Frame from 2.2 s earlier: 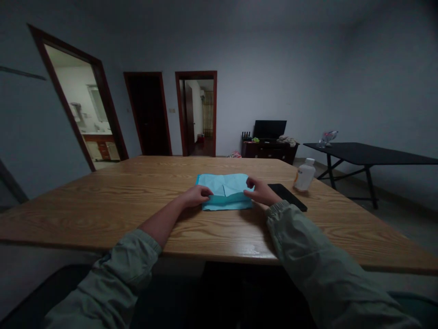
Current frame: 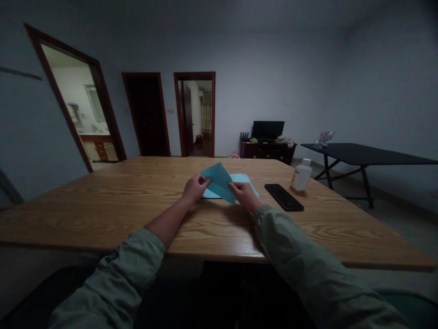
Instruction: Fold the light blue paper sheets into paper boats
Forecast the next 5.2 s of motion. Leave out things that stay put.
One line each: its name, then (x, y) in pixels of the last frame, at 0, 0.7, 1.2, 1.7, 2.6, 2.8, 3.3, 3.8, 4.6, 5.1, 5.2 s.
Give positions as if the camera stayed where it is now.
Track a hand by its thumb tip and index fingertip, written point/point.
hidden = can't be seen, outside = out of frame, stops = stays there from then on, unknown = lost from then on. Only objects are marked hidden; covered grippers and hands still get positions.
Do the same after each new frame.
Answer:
light blue paper sheet: (219, 182) (215, 175) (216, 175) (214, 177) (220, 191) stops
left hand: (212, 180)/(207, 181) (207, 175)/(208, 178) (210, 175)/(210, 179) (207, 177)/(208, 180) (209, 197)/(209, 189) (208, 206)/(210, 195) (201, 197)/(199, 192) (202, 201)/(196, 198) (202, 201)/(200, 201) stops
right hand: (229, 184)/(229, 193) (241, 247)/(204, 231) unknown

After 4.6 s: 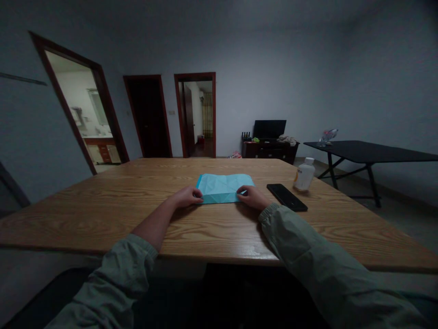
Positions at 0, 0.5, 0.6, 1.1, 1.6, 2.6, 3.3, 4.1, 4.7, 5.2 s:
light blue paper sheet: (220, 191) (221, 191) (221, 191) (221, 191) (220, 191) (218, 190) (221, 187) (222, 196) (223, 200) (223, 200)
left hand: (204, 202)/(202, 202) (203, 202)/(202, 202) (203, 202)/(201, 203) (203, 201)/(202, 201) (201, 200)/(202, 197) (210, 205)/(209, 196) (216, 181)/(208, 168) (216, 207)/(219, 198) (216, 197)/(219, 193) (220, 205)/(215, 193)
right hand: (238, 196)/(237, 194) (239, 196)/(237, 194) (238, 197)/(237, 195) (238, 196)/(236, 194) (239, 199)/(235, 197) (227, 203)/(229, 195) (230, 182)/(227, 178) (230, 206)/(223, 197) (228, 196)/(227, 195) (229, 200)/(227, 191)

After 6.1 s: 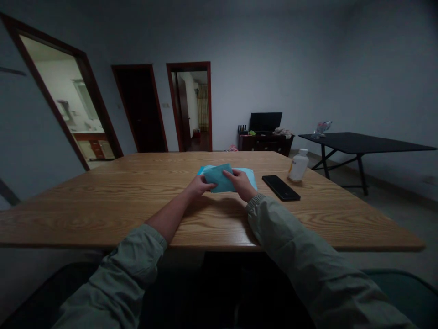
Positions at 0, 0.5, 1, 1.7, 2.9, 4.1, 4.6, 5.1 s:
light blue paper sheet: (219, 178) (217, 178) (215, 176) (214, 173) (216, 179) (215, 185) (215, 186) (217, 190)
left hand: (218, 186)/(217, 179) (217, 184)/(216, 180) (217, 179)/(217, 177) (221, 176)/(221, 170) (211, 177)/(213, 169) (214, 190)/(214, 187) (215, 187)/(213, 186) (214, 193)/(214, 191)
right hand: (225, 171)/(221, 174) (222, 174)/(218, 175) (220, 177)/(224, 165) (215, 180)/(213, 166) (227, 180)/(218, 170) (220, 187)/(220, 187) (219, 186)/(216, 176) (228, 183)/(221, 180)

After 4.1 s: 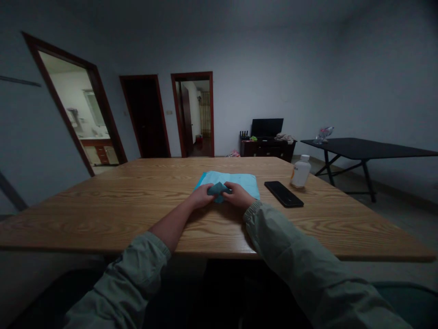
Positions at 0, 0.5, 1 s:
right hand: (223, 193)/(223, 193) (222, 192)/(219, 183) (231, 189)/(224, 186)

